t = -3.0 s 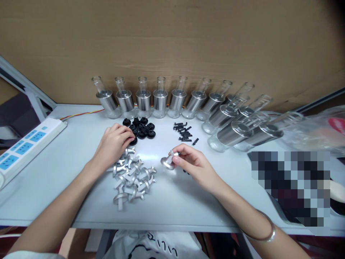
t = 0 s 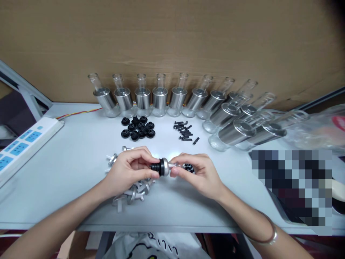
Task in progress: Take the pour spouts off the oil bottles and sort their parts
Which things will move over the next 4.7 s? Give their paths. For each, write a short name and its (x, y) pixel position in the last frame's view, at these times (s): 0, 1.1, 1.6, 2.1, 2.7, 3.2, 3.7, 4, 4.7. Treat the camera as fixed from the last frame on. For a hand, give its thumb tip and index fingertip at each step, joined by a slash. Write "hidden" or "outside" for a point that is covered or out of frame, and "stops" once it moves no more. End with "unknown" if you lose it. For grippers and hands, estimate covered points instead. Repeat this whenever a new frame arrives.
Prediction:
silver pour spout: (167, 167) (165, 159) (165, 160) (163, 163) (163, 166) (162, 167) (163, 166) (163, 166) (162, 171)
black ribbed stopper: (158, 167) (165, 165) (165, 168) (163, 170) (163, 171) (162, 173) (163, 173) (163, 172) (162, 177)
left hand: (159, 175)/(159, 165) (162, 171)/(163, 158) (162, 172)/(164, 160) (161, 176)/(161, 164) (161, 176)/(162, 168) (160, 176)/(162, 171) (160, 177)/(162, 166) (159, 179)/(163, 168) (155, 183)/(159, 176)
right hand: (170, 170)/(169, 171) (173, 158)/(162, 159) (169, 172)/(161, 160) (165, 176)/(161, 162) (165, 178)/(159, 167) (165, 178)/(162, 172) (168, 179)/(159, 167) (168, 180)/(161, 168) (170, 184)/(158, 172)

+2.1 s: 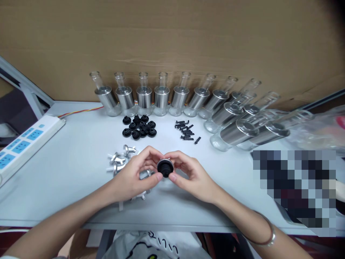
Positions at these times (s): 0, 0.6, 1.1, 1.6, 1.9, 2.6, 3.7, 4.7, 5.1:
silver pour spout: (165, 163) (165, 165) (164, 166) (165, 165) (165, 165) (163, 170) (167, 163) stops
black ribbed stopper: (165, 169) (165, 170) (164, 172) (165, 172) (165, 172) (164, 176) (167, 169) (165, 170) (165, 170)
left hand: (163, 175)/(163, 163) (163, 175)/(164, 167) (161, 175)/(164, 170) (161, 176)/(164, 165) (161, 178)/(164, 167) (157, 182)/(160, 175) (161, 172)/(160, 154) (160, 176)/(161, 161) (163, 171)/(168, 163)
right hand: (166, 175)/(163, 162) (167, 177)/(161, 166) (167, 177)/(164, 172) (170, 178)/(161, 167) (169, 180)/(163, 167) (172, 183)/(159, 171) (168, 178)/(171, 167) (168, 174)/(166, 163) (169, 174)/(169, 165)

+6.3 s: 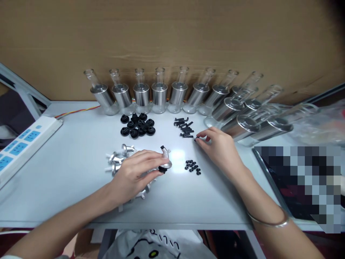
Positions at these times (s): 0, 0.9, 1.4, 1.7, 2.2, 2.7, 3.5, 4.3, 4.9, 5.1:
silver pour spout: (166, 160) (167, 161) (171, 166) (171, 167) (172, 168) (172, 169) (171, 168) (171, 167) (169, 165) (168, 165)
black ribbed stopper: (163, 169) (163, 169) (165, 175) (165, 176) (166, 178) (167, 179) (167, 179) (166, 178) (165, 176) (165, 175)
black spout lever: (197, 138) (182, 148) (178, 153) (179, 154) (177, 155) (175, 157) (174, 157) (173, 154) stops
left hand: (161, 171)/(169, 163) (159, 171)/(170, 163) (161, 175)/(175, 169) (160, 174)/(173, 171) (162, 177)/(173, 174) (163, 178)/(173, 175) (162, 176)/(173, 172) (161, 176)/(172, 170) (160, 174)/(172, 168) (159, 172)/(170, 166)
right hand: (199, 139)/(197, 138) (185, 148)/(182, 148) (177, 157)/(173, 152) (184, 151)/(173, 148) (180, 157)/(171, 154) (179, 159)/(169, 156) (176, 164)/(166, 149) (176, 166)/(168, 149) (175, 169)/(170, 149) (172, 177)/(169, 148)

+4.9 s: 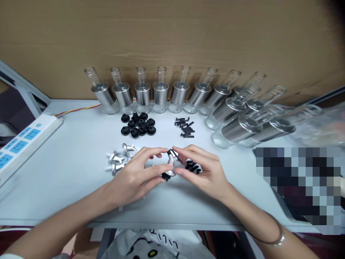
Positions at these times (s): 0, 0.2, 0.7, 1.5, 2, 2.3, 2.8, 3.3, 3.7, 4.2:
black spout lever: (174, 153) (174, 153) (172, 151) (173, 152) (172, 152) (171, 155) (170, 154) (169, 151) (167, 153) (169, 151)
right hand: (176, 169)/(171, 149) (173, 177)/(170, 149) (174, 174)/(170, 150) (182, 162)/(171, 152) (175, 177)/(171, 152) (175, 177)/(169, 155) (176, 175)/(170, 158) (175, 172)/(177, 165) (176, 171)/(176, 167) (174, 170)/(175, 155)

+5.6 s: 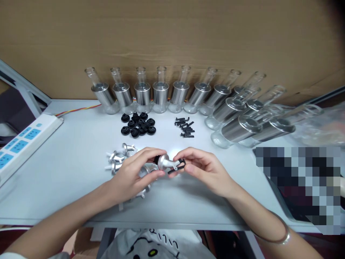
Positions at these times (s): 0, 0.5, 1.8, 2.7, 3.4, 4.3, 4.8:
silver pour spout: (166, 163) (168, 166) (170, 172) (175, 161) (182, 156) (211, 136) (203, 139)
black ribbed stopper: (157, 160) (158, 166) (164, 179) (168, 164) (175, 157) (201, 136) (194, 141)
black spout lever: (177, 168) (179, 173) (178, 164) (186, 155) (194, 151) (227, 134) (218, 134)
glass oil bottle with steel sleeve: (123, 93) (123, 93) (123, 93) (123, 93) (122, 93) (169, 147) (171, 146)
left hand: (162, 173)/(167, 154) (162, 173)/(172, 156) (166, 184)/(177, 163) (141, 129)/(143, 111) (122, 82)/(117, 66) (182, 135)/(176, 72) (179, 146)/(184, 110)
right hand: (184, 168)/(176, 161) (180, 172)/(177, 167) (177, 166)/(178, 175) (176, 161)/(176, 160) (185, 156)/(183, 156) (215, 134)/(213, 134) (205, 137)/(204, 136)

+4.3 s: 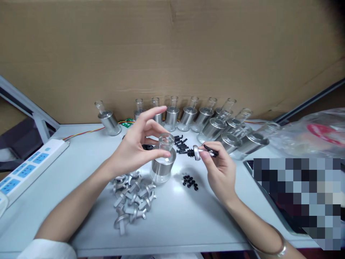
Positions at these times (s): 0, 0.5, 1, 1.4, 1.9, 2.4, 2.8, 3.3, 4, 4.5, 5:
silver pour spout: (198, 153) (192, 155) (174, 144) (171, 149) (171, 150) (169, 150) (169, 149) (169, 150) (164, 147) stops
black ribbed stopper: (191, 153) (185, 157) (171, 153) hidden hidden hidden hidden hidden hidden hidden hidden
black spout lever: (210, 150) (203, 150) (179, 130) (172, 136) (174, 141) (172, 139) (172, 139) (170, 139) (164, 136) stops
left hand: (173, 153)/(164, 110) (171, 162)/(173, 133) (159, 133)/(178, 161) (167, 136)/(179, 156) (167, 139)/(175, 159) (166, 139)/(178, 155) (166, 141)/(174, 149) (164, 142)/(167, 149) (161, 135)/(160, 152) (163, 138)/(169, 157) (161, 138)/(169, 158)
right hand: (201, 150)/(200, 151) (193, 153)/(193, 152) (174, 135)/(173, 141) (167, 140)/(169, 144) (169, 146)/(168, 146) (174, 148)/(167, 143) (172, 147)/(164, 145) (171, 146)/(166, 154) (168, 148)/(155, 141) (176, 146)/(160, 132) (208, 200)/(217, 176)

